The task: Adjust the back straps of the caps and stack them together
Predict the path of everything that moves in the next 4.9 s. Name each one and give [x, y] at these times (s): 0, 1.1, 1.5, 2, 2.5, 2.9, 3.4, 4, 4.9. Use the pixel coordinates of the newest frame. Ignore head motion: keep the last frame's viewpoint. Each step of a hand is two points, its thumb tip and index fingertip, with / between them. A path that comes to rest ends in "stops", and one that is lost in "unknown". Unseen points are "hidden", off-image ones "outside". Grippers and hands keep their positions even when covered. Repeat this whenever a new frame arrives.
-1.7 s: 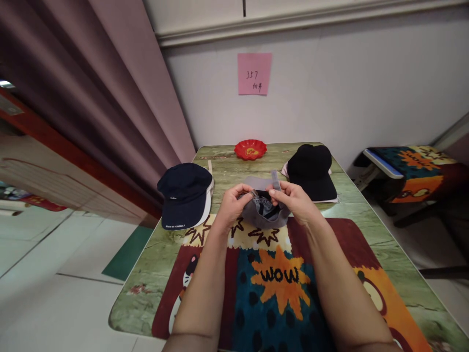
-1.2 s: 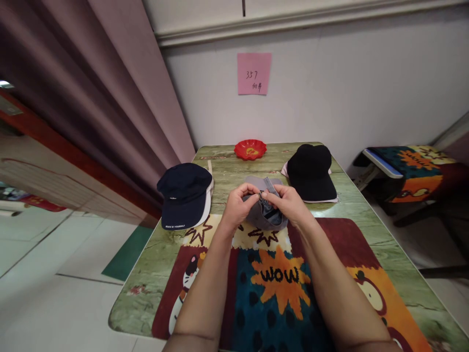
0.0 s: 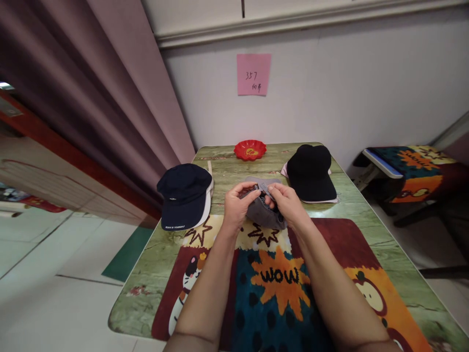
left hand: [261, 191]/[257, 185] [262, 194]/[259, 187] [263, 196]/[260, 188] [266, 198]/[262, 191] [264, 197]/[254, 196] [260, 191]/[255, 197] [245, 189]/[245, 193] [253, 187]/[253, 191] [267, 200]/[265, 192]
right hand: [266, 187]/[267, 197] [264, 190]/[268, 200] [264, 191]/[268, 201] [263, 189]/[268, 201] [260, 196]/[258, 191] [257, 198]/[257, 193] [258, 199]/[258, 192] [261, 199]/[261, 195] [272, 184]/[275, 186]

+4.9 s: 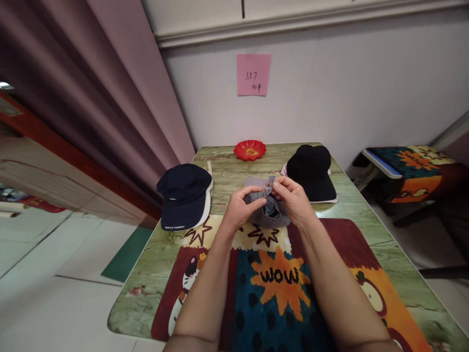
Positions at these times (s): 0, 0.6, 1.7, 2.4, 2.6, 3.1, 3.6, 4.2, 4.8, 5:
left hand: [267, 200]/[265, 192] [269, 198]/[268, 194] [266, 203]/[266, 200] [267, 204]/[267, 199] [264, 199]/[264, 195] [262, 198]/[261, 193] [261, 195]/[258, 192] [263, 198]/[257, 195] [261, 194]/[258, 197] [258, 193]/[253, 197]
right hand: [271, 184]/[275, 186] [271, 182]/[274, 188] [270, 198]/[273, 202] [266, 198]/[268, 199] [261, 195]/[265, 193] [262, 204]/[258, 188] [262, 201]/[259, 192] [260, 203]/[259, 194] [259, 199]/[258, 195] [259, 198]/[259, 193]

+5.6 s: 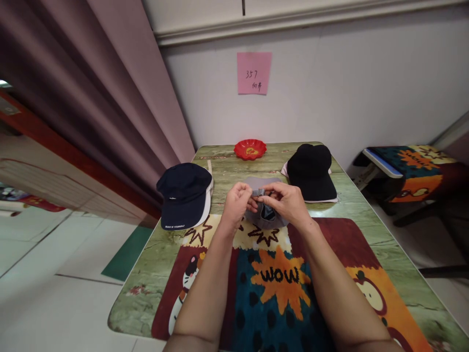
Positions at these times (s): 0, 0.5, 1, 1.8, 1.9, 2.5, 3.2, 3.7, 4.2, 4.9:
left hand: [257, 189]/[251, 191] [261, 191]/[255, 196] [253, 191]/[250, 194] [263, 195]/[261, 193] [261, 193]/[258, 192] [262, 200]/[260, 193] [265, 200]/[263, 193] [265, 199]/[263, 192] [265, 200]/[263, 194] [263, 195]/[263, 190]
right hand: [258, 198]/[260, 193] [259, 197]/[259, 192] [257, 197]/[258, 191] [261, 199]/[259, 189] [262, 200]/[260, 190] [268, 193]/[267, 198] [266, 194]/[267, 200] [265, 193]/[268, 200] [266, 195]/[268, 201] [265, 193]/[262, 186]

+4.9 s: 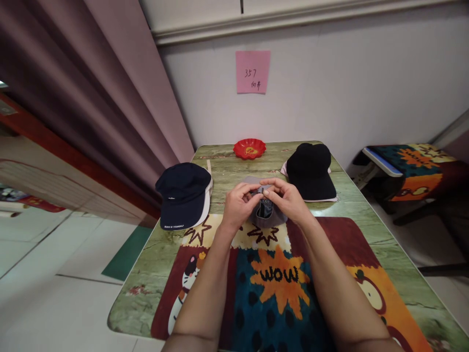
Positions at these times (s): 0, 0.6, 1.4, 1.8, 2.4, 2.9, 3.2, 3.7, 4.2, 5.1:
gray baseball cap with 'Always' lettering: [265, 205] [264, 203] [263, 206] [264, 206] [264, 204] [263, 207] [262, 209] [269, 202] [250, 198] [308, 145]
left hand: [262, 195]/[262, 190] [261, 197]/[256, 201] [253, 192]/[251, 196] [258, 194]/[254, 203] [251, 194]/[251, 201] [229, 209]/[245, 200] [240, 205]/[247, 205] [221, 178]/[240, 177] [214, 178]/[226, 171] [251, 185]/[260, 188]
right hand: [263, 192]/[261, 185] [265, 191]/[262, 187] [258, 197]/[259, 193] [259, 203]/[257, 194] [267, 195]/[268, 204] [296, 207]/[279, 199] [286, 205]/[280, 205] [295, 174]/[291, 174] [279, 177]/[276, 184] [320, 164]/[319, 161]

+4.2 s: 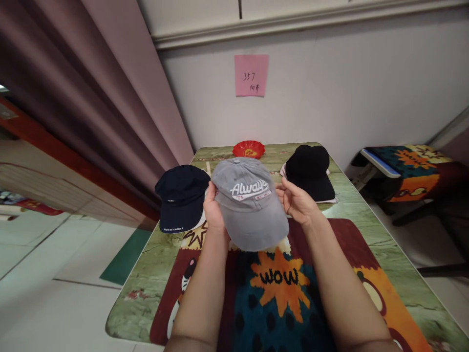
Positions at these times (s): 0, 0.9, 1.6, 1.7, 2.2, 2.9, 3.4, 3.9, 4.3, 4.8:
gray baseball cap with 'Always' lettering: [249, 200] [304, 150] [318, 165] [317, 165] [296, 175] stops
navy blue baseball cap: [181, 197] [181, 197] [181, 197] [181, 197] [181, 197] [182, 197] [183, 196] [180, 194] [177, 180] [278, 197]
left hand: [214, 181]/[226, 174] [250, 188]/[259, 190] [243, 186]/[248, 188] [240, 185]/[243, 187] [193, 187]/[184, 182] [182, 196]/[172, 194] [180, 197]/[177, 199] [168, 192]/[167, 197] [162, 188]/[164, 194] [254, 186]/[251, 190]
right hand: [278, 179]/[275, 186] [318, 166]/[317, 163] [333, 184]/[342, 182] [333, 185]/[351, 183] [302, 192]/[328, 181] [318, 189]/[337, 189] unknown

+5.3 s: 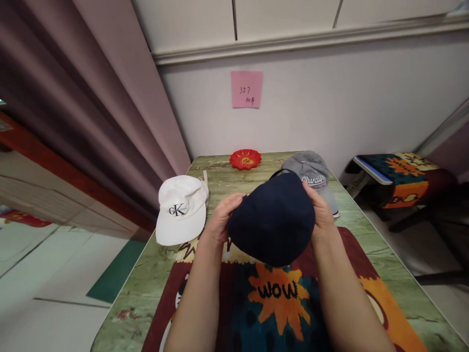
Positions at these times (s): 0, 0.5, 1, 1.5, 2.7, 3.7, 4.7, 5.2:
navy blue baseball cap: [273, 219] [261, 210] [257, 225] [256, 223] [266, 226] [260, 220] stops
left hand: [243, 196]/[247, 200] [241, 197]/[237, 198] [246, 204]/[244, 203] [243, 201]/[237, 199] [261, 205]/[263, 201] [253, 204]/[249, 197] [258, 212]/[256, 204] [257, 213]/[254, 205]

